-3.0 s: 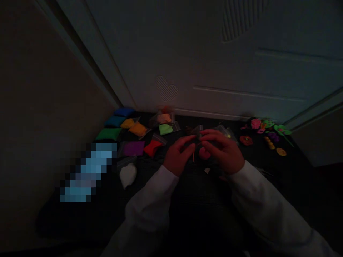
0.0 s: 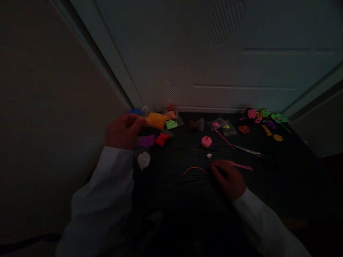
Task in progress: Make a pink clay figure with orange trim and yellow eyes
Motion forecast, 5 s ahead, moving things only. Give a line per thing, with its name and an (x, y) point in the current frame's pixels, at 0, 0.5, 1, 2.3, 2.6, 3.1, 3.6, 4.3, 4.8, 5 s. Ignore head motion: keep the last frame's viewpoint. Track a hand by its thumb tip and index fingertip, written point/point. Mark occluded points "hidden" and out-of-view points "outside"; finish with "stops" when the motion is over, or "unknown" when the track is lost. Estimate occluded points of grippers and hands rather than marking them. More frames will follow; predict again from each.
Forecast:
bag of orange clay: (155, 121) (219, 183) (212, 194) (201, 210) (198, 183) (201, 174) (206, 172) (206, 176) (204, 187) (204, 189)
left hand: (145, 122)/(144, 123) (204, 184)/(205, 180) (209, 206)/(208, 209) outside/(228, 249) (212, 211)/(217, 212) (214, 194)/(217, 200) (212, 196)/(208, 211) (213, 199)/(209, 193) (210, 200)/(205, 172) (211, 204)/(207, 178)
right hand: (214, 169)/(210, 166) (223, 186)/(221, 171) (225, 195)/(223, 173) outside/(220, 241) (219, 217)/(211, 201) (221, 196)/(213, 190) (225, 186)/(225, 187) (224, 183)/(226, 182) (225, 193)/(215, 187) (222, 196)/(212, 188)

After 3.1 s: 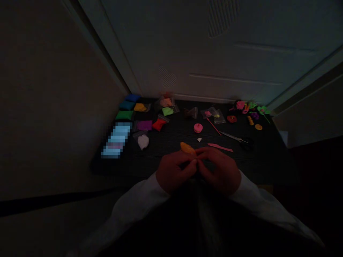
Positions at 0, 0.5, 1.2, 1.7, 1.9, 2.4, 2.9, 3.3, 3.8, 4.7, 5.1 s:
bag of orange clay: (188, 149) (191, 148) (192, 152) (190, 159) (190, 161) (187, 170) (183, 160) (187, 160) (186, 165) (170, 153) (168, 151)
left hand: (196, 162)/(198, 167) (194, 163)/(190, 172) (195, 166)/(192, 162) (193, 168)/(192, 150) (194, 171)/(193, 154) (191, 177)/(191, 164) (187, 168)/(186, 154) (191, 169)/(190, 154) (193, 173)/(192, 161) (176, 157)/(172, 147) (173, 155)/(168, 146)
right hand: (200, 164)/(195, 160) (204, 157)/(204, 158) (204, 156)/(206, 156) (203, 162)/(197, 158) (202, 165)/(195, 160) (195, 173)/(193, 174) (206, 158)/(204, 159) (197, 164)/(192, 161) (195, 169)/(194, 171) (204, 159)/(208, 159) (203, 155)/(200, 154)

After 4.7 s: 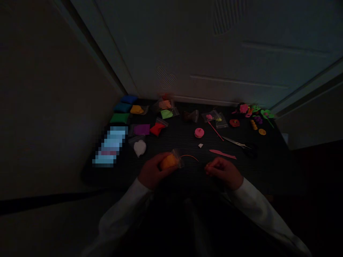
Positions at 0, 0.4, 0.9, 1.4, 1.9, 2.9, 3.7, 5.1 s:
bag of orange clay: (169, 161) (167, 159) (167, 149) (163, 139) (160, 139) (160, 139) (160, 139) (168, 139)
small piece of orange clay: (206, 167) (203, 162) (205, 159) (207, 157) (207, 159) hidden (207, 162) hidden
left hand: (176, 167)/(171, 155) (173, 165)/(168, 153) (171, 154)/(166, 142) (166, 144)/(160, 131) (143, 131)/(134, 124) (174, 146)/(177, 142) (174, 145)/(176, 142) (170, 143)/(170, 135)
right hand: (207, 169)/(211, 168) (206, 164)/(202, 162) (207, 163)/(205, 160) (208, 162)/(205, 158) (208, 161)/(207, 159) (207, 179)/(204, 162) (209, 180)/(207, 162) (201, 161)/(199, 158)

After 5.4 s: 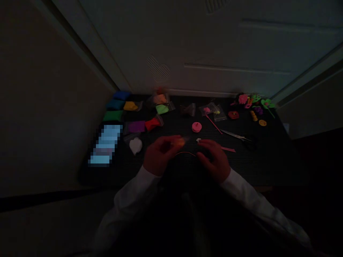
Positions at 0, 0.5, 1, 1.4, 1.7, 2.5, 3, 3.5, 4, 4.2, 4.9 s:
bag of orange clay: (178, 143) (196, 157) (194, 156) (193, 154) (195, 158) (194, 162) (194, 160) (193, 157) (155, 132) (152, 130) (151, 131)
left hand: (179, 147)/(177, 140) (192, 156)/(191, 153) (191, 161)/(194, 158) (191, 160)/(194, 158) (191, 162)/(193, 159) (190, 164)/(192, 161) (190, 162)/(192, 160) (185, 157)/(187, 156) (160, 136)/(159, 133) (160, 138)/(160, 135) (179, 156)/(180, 152)
right hand: (199, 155)/(198, 145) (204, 156)/(200, 155) (201, 161)/(196, 157) (197, 158)/(196, 157) (202, 159)/(201, 158) (203, 163)/(200, 162) (201, 164)/(196, 162) (203, 159)/(201, 159) (220, 159)/(218, 154) (212, 162)/(211, 155) (212, 163)/(210, 158)

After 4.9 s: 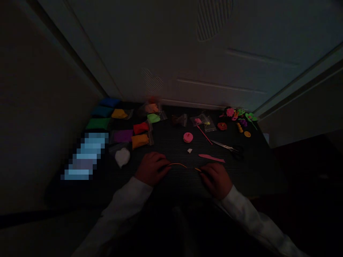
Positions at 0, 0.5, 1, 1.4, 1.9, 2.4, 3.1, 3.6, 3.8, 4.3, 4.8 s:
left hand: (169, 168)/(170, 164) (166, 166)/(167, 163) (166, 165)/(166, 160) (166, 165)/(166, 160) (166, 164)/(166, 160) (166, 164)/(166, 160) (166, 164)/(166, 160) (167, 164)/(166, 160) (166, 164)/(166, 160) (171, 167)/(173, 161) (181, 167)/(182, 166)
right hand: (203, 175)/(201, 169) (201, 175)/(201, 171) (204, 176)/(201, 164) (201, 173)/(201, 170) (200, 183)/(198, 168) (199, 187)/(197, 168) (198, 186)/(196, 167) (199, 184)/(197, 166) (198, 185)/(196, 165) (202, 171)/(201, 161) (194, 170)/(192, 168)

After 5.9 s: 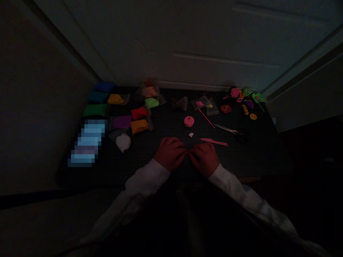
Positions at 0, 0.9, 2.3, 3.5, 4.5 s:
thin orange clay strand: (187, 151) (183, 150) (180, 146) (175, 148) (178, 141)
left hand: (186, 154)/(187, 152) (175, 153)/(177, 146) (160, 149)/(162, 143) (157, 151)/(158, 142) (190, 158)/(193, 148)
right hand: (191, 155)/(189, 153) (195, 159)/(191, 151) (195, 162)/(193, 149) (191, 166)/(192, 149) (195, 165)/(196, 149)

